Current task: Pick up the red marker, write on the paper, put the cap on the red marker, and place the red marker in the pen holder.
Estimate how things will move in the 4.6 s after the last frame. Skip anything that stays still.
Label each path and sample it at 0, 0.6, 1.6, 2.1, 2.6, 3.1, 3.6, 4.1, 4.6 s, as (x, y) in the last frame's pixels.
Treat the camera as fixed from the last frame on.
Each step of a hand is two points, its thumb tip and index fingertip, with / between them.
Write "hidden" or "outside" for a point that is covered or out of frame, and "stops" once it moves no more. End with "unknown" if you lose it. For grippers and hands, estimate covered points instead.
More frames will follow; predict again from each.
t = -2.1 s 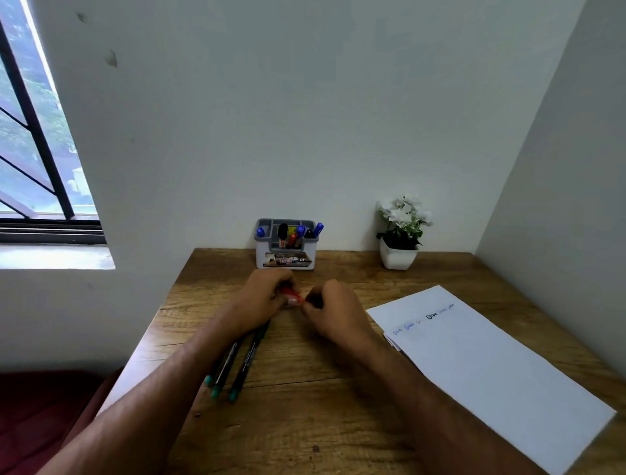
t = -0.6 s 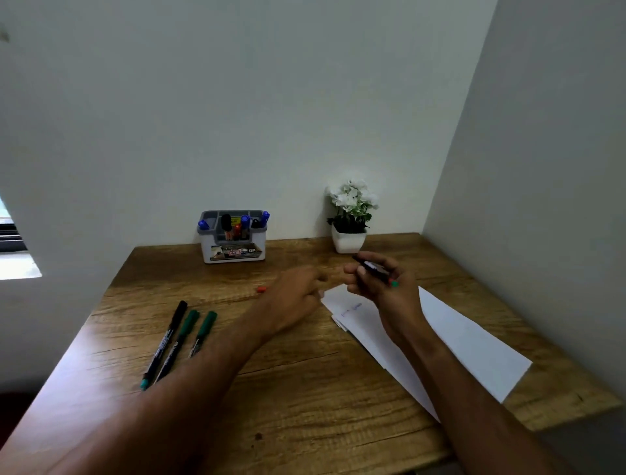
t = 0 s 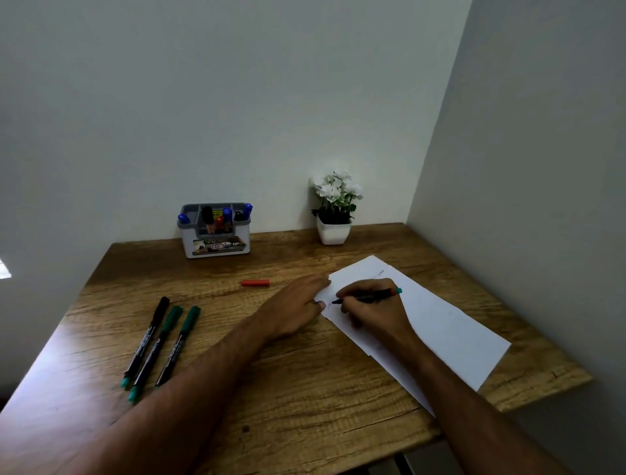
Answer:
red marker with black barrel: (369, 296) (365, 293) (367, 290) (369, 289) (359, 275) (327, 268) (331, 265) (330, 265) (300, 256)
red marker cap: (255, 283) (255, 283) (255, 283) (255, 283) (255, 283) (260, 282) (275, 271) (291, 271) (261, 262)
left hand: (325, 298)/(328, 274) (322, 299)/(330, 274) (322, 300)/(329, 275) (321, 299)/(328, 274) (311, 285)/(318, 268) (264, 282)/(267, 282) (277, 271)/(282, 267) (290, 269)/(304, 270) (268, 268)/(273, 257)
right hand: (344, 299)/(340, 298) (336, 301)/(338, 305) (342, 296)/(342, 299) (344, 295)/(345, 297) (335, 283)/(335, 279) (306, 265)/(302, 268) (313, 261)/(312, 262) (308, 262)/(309, 267) (290, 252)/(289, 255)

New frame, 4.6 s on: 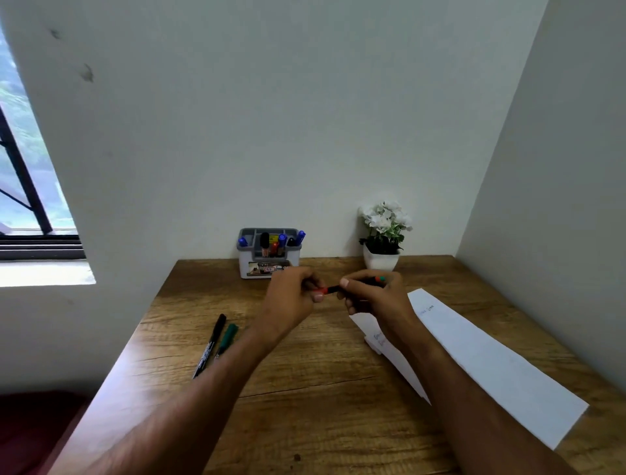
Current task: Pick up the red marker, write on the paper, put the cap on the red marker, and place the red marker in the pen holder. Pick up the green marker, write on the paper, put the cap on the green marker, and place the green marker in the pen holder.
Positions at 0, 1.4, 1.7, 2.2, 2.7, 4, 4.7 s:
red marker with black barrel: (352, 286) (242, 227) (247, 238) (249, 245) (246, 248) (250, 244) (250, 244)
red marker cap: (319, 291) (243, 218) (246, 232) (248, 239) (244, 243) (249, 239) (249, 239)
green marker with black barrel: (233, 366) (233, 366) (233, 366) (233, 366) (233, 366) (258, 369) (310, 311)
green marker cap: (246, 337) (246, 337) (246, 337) (246, 337) (246, 337) (253, 332) (291, 305)
left hand: (320, 295)/(325, 285) (239, 228)/(243, 215) (245, 239)/(248, 228) (245, 245)/(248, 231) (242, 248)/(246, 233) (256, 323)/(265, 318) (292, 304)/(298, 298)
right hand: (344, 282)/(342, 285) (260, 256)/(262, 250) (262, 262)/(264, 254) (262, 270)/(262, 266) (262, 275)/(262, 271) (249, 346)/(259, 340) (300, 309)/(301, 322)

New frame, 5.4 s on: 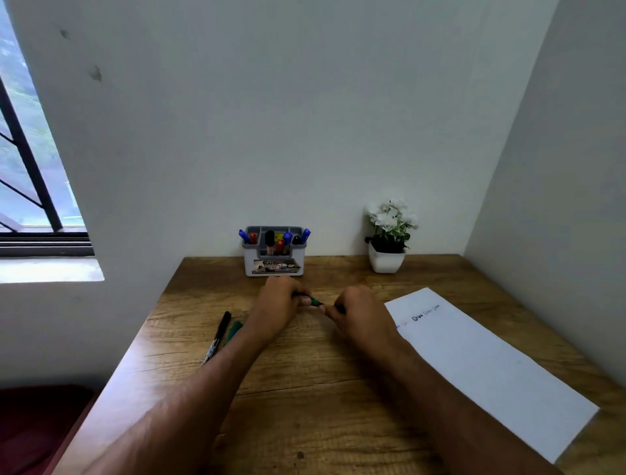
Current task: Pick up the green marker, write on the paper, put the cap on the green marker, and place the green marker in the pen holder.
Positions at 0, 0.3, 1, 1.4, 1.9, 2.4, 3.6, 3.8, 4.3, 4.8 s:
green marker with black barrel: (335, 308) (353, 298) (437, 288) (440, 317) (432, 321) (432, 323) (436, 321) (436, 320) (432, 309) (376, 292)
left hand: (309, 297)/(314, 293) (315, 305)/(320, 299) (384, 322)/(383, 304) (398, 348)/(397, 318) (396, 349)/(395, 321) (398, 347)/(398, 323) (396, 348)/(398, 322) (396, 347)/(397, 321) (388, 331)/(390, 305) (312, 314)/(317, 297)
right hand: (321, 305)/(338, 322) (346, 297)/(346, 303) (419, 294)/(418, 276) (418, 314)/(418, 317) (406, 328)/(406, 324) (405, 328)/(405, 328) (410, 326)/(410, 325) (410, 326)/(409, 326) (405, 312)/(404, 307) (359, 288)/(353, 289)

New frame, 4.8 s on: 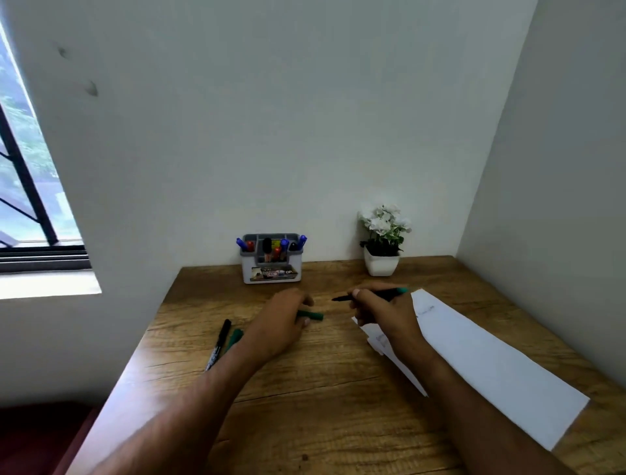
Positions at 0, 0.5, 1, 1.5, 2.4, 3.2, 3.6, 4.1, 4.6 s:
green marker with black barrel: (373, 295) (372, 302) (369, 303) (366, 300) (286, 279) (244, 241) (257, 245) (262, 249) (256, 249)
green marker cap: (310, 315) (314, 316) (325, 308) (335, 304) (272, 270) (243, 232) (255, 237) (259, 242) (252, 241)
left hand: (311, 319)/(316, 302) (314, 315)/(318, 310) (322, 310)/(328, 304) (322, 299)/(334, 303) (286, 278)/(286, 263) (242, 240)/(248, 226) (254, 245)/(259, 233) (256, 253)/(265, 241) (251, 251)/(250, 230)
right hand: (356, 291)/(350, 292) (361, 298)/(358, 299) (358, 299)/(356, 301) (350, 296)/(347, 299) (292, 285)/(289, 276) (269, 267)/(266, 255) (275, 269)/(273, 260) stops

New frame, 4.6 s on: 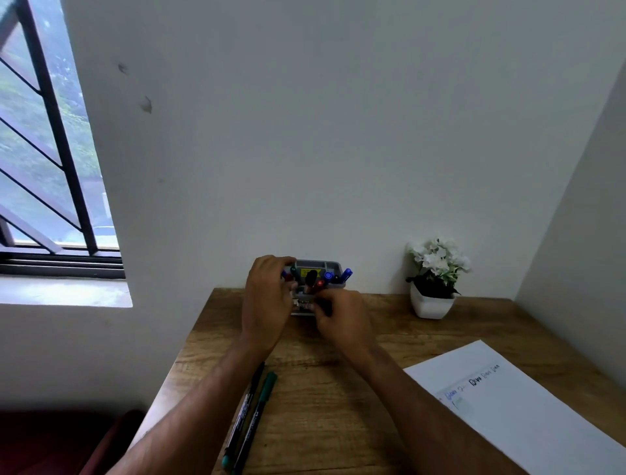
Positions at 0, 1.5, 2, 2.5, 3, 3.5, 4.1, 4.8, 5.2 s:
green marker with black barrel: (253, 424) (303, 418) (339, 358) (366, 366) (394, 357) (424, 363) (522, 370) (515, 384) (512, 385)
green marker cap: (267, 385) (286, 373) (320, 349) (343, 356) stops
left hand: (292, 283)/(293, 260) (283, 373)/(297, 361) (317, 353)/(329, 344) (342, 353)/(355, 349) (340, 360)/(353, 350) (362, 341)/(367, 338) (456, 410)/(448, 363) (455, 421)/(456, 377) (454, 421)/(455, 378)
right hand: (313, 302)/(310, 293) (281, 381)/(293, 383) (330, 360)/(328, 359) (349, 360)/(370, 390) (386, 358)/(383, 350) (426, 346)/(409, 333) (491, 365)/(489, 364) (473, 390)/(478, 387) (471, 391)/(475, 390)

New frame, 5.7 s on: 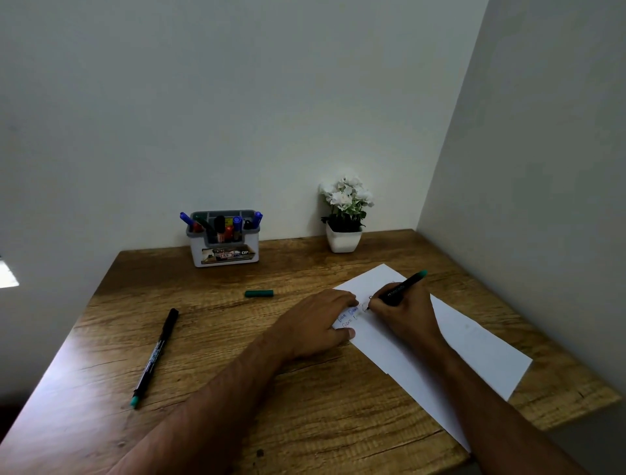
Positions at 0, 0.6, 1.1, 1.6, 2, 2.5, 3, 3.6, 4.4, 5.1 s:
green marker with black barrel: (399, 289) (401, 288) (403, 287) (393, 276) (352, 273) (338, 278) (335, 277) (330, 277) (274, 264) (254, 202)
green marker cap: (259, 293) (259, 293) (259, 293) (259, 293) (265, 293) (270, 289) (291, 285) (297, 284) (273, 240) (262, 187)
left hand: (355, 327)/(357, 295) (355, 328)/(357, 295) (355, 328)/(357, 295) (338, 306)/(339, 277) (269, 294)/(272, 273) (270, 290)/(277, 286) (290, 287)/(297, 280) (295, 291)/(309, 285) (272, 253)/(265, 236) (269, 279)/(256, 254)
right hand: (370, 301)/(372, 299) (373, 299)/(375, 298) (374, 298)/(378, 297) (365, 284)/(364, 277) (325, 276)/(324, 279) (319, 278)/(319, 280) (318, 275)/(320, 276) (306, 280)/(311, 282) (272, 257)/(266, 224) (258, 192)/(257, 178)

